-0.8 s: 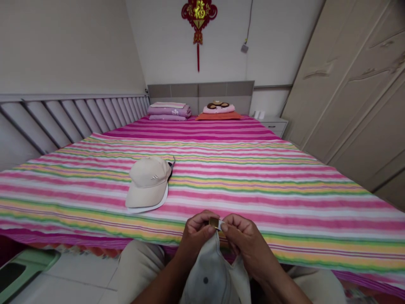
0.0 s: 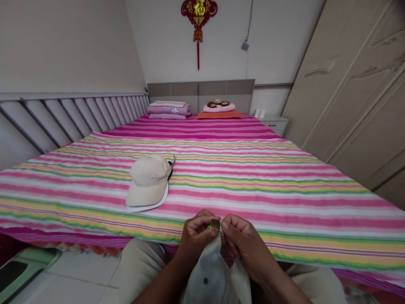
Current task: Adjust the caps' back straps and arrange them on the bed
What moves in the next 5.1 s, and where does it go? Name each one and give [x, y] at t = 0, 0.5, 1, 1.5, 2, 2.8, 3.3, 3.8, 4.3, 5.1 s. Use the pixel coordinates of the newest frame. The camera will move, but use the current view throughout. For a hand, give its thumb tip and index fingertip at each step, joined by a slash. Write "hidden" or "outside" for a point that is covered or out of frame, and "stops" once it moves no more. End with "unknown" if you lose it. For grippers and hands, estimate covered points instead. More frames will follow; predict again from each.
white baseball cap with polo logo: [214, 274] [213, 275] [213, 277] [213, 276] [212, 275] [212, 276] [214, 277] [212, 275] [220, 271] [223, 274]
left hand: [217, 231]/[219, 221] [218, 233]/[219, 225] [218, 234]/[219, 224] [218, 232]/[219, 223] [215, 229]/[216, 221] [214, 231]/[214, 223] [208, 221]/[219, 223] [209, 222]/[209, 227] [209, 220]/[208, 225] [209, 227]/[205, 229]
right hand: [223, 219]/[226, 234] [220, 224]/[225, 234] [221, 225]/[224, 233] [221, 226]/[225, 235] [221, 224]/[223, 234] [219, 225]/[221, 235] [219, 228]/[223, 236] [227, 229]/[221, 236] [241, 222]/[242, 237] [242, 222]/[245, 236]

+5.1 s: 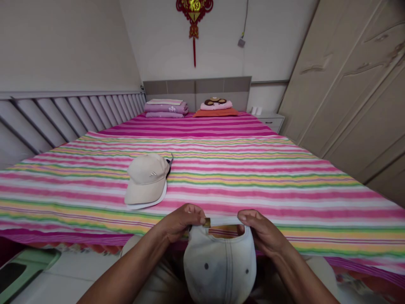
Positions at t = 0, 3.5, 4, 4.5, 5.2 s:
white baseball cap with polo logo: [220, 264] hidden [222, 224] [227, 224] [236, 224]

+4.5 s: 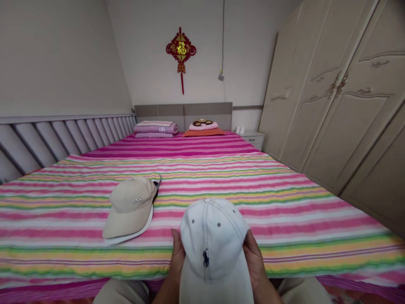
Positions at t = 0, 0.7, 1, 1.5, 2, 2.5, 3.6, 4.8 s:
white baseball cap with polo logo: [214, 252] [222, 251] [225, 251] [222, 251] [222, 240] [266, 210] [284, 200] [276, 203]
left hand: [177, 228]/[203, 220] [184, 231]/[205, 230] [188, 225]/[209, 224] [183, 223]/[209, 220] [185, 213]/[210, 203] [209, 230]/[224, 229] [212, 242]/[222, 239] [189, 237]/[195, 237]
right hand: [242, 227]/[224, 226] [250, 225]/[234, 223] [253, 226]/[238, 224] [248, 232]/[232, 233] [256, 270]/[242, 257] [292, 230]/[291, 224] [301, 225]/[308, 227] [243, 263]/[240, 273]

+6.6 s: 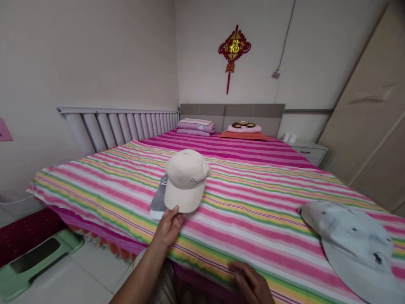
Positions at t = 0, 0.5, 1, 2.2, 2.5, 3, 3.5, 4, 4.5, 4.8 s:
beige baseball cap: [186, 178] [234, 233] [236, 263] [250, 279] [243, 282] [244, 285] [240, 274] [236, 291] [240, 293] [242, 297]
left hand: [179, 207]/[177, 199] [216, 267]/[214, 258] [196, 229]/[201, 230] [214, 227]/[215, 221] [219, 226]/[219, 223] [237, 230]/[240, 229] [247, 212]/[244, 202] [244, 236]/[240, 230] [244, 236]/[240, 231] [247, 256]/[242, 236]
right hand: [234, 274]/[229, 265] [274, 222]/[263, 214] [276, 243]/[263, 236] [290, 298]/[275, 270] [310, 272]/[270, 252] [266, 219]/[257, 226] [274, 218]/[273, 228] [260, 238]/[262, 247] [244, 236]/[251, 246] [248, 232]/[256, 246]

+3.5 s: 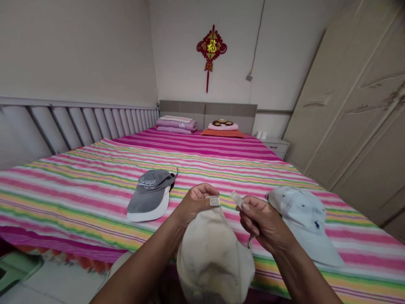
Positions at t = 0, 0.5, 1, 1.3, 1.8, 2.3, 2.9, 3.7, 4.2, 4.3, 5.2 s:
beige baseball cap: [214, 258] [210, 273] [214, 274] [216, 276] [211, 272] [212, 276] [213, 278] [212, 280] [213, 279] [215, 277] [217, 244]
left hand: [219, 202]/[217, 193] [217, 223]/[214, 219] [218, 224]/[215, 220] [220, 240]/[216, 224] [209, 227]/[212, 221] [209, 229]/[213, 221] [211, 234]/[212, 223] [213, 235]/[214, 224] [214, 233]/[215, 225] [217, 227]/[219, 218] [221, 220]/[225, 211]
right hand: [241, 204]/[241, 212] [230, 223]/[232, 230] [217, 223]/[223, 231] [221, 219]/[228, 231] [221, 220]/[228, 231] [219, 223]/[223, 231] [219, 226]/[224, 234] [218, 226]/[222, 234] [218, 227]/[223, 236] [221, 222]/[226, 231] [227, 217]/[229, 225]

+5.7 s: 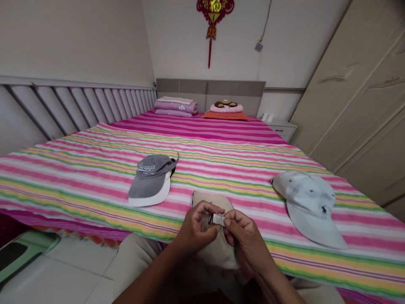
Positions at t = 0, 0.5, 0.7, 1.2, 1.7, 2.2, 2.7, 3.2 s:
left hand: [219, 226]/[218, 214] [217, 230]/[214, 217] [219, 229]/[215, 216] [221, 229]/[216, 218] [221, 235]/[217, 221] [217, 231]/[214, 220] [221, 238]/[219, 223] [221, 228]/[223, 227]
right hand: [223, 217]/[226, 226] [222, 218]/[225, 225] [223, 220]/[227, 229] [225, 220]/[229, 230] [224, 225]/[228, 237] [231, 227]/[233, 239] [226, 224]/[233, 242] [231, 217]/[230, 232]

